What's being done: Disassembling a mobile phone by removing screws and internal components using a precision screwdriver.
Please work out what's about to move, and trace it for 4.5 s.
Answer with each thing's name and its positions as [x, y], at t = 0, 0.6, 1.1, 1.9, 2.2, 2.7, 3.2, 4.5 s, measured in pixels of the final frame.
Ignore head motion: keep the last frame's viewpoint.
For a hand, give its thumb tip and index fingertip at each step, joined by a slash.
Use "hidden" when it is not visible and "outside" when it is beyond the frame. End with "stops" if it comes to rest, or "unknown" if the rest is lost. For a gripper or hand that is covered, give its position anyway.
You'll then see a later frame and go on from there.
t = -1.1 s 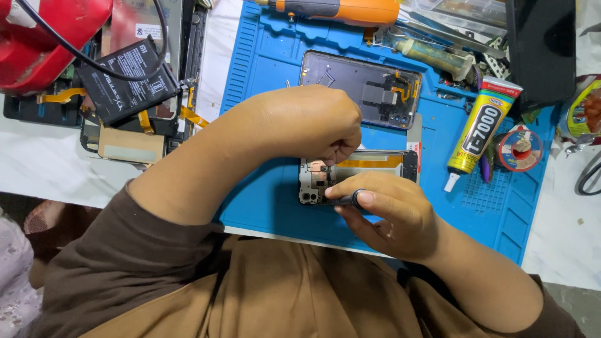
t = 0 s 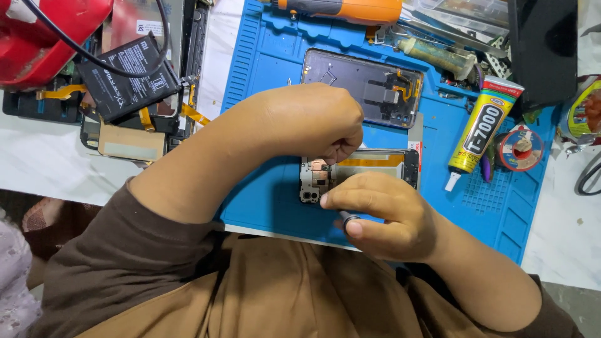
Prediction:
grey precision screwdriver with black cap: [346, 217] [350, 205] [336, 196] [323, 180] [381, 151] [421, 131] [426, 126] [409, 163]
left hand: [326, 157]/[324, 157] [328, 158]/[328, 159] [334, 163]/[329, 158] [333, 163]/[328, 155] [309, 119]/[307, 99] [341, 94]/[371, 56] [464, 168]/[434, 178] [380, 64]/[395, 72]
right hand: [338, 223]/[340, 228] [338, 212]/[349, 201] [346, 184]/[341, 205] [330, 191]/[336, 195] [370, 167]/[361, 160] [398, 154]/[392, 152] [479, 124]/[425, 90] [394, 196]/[398, 184]

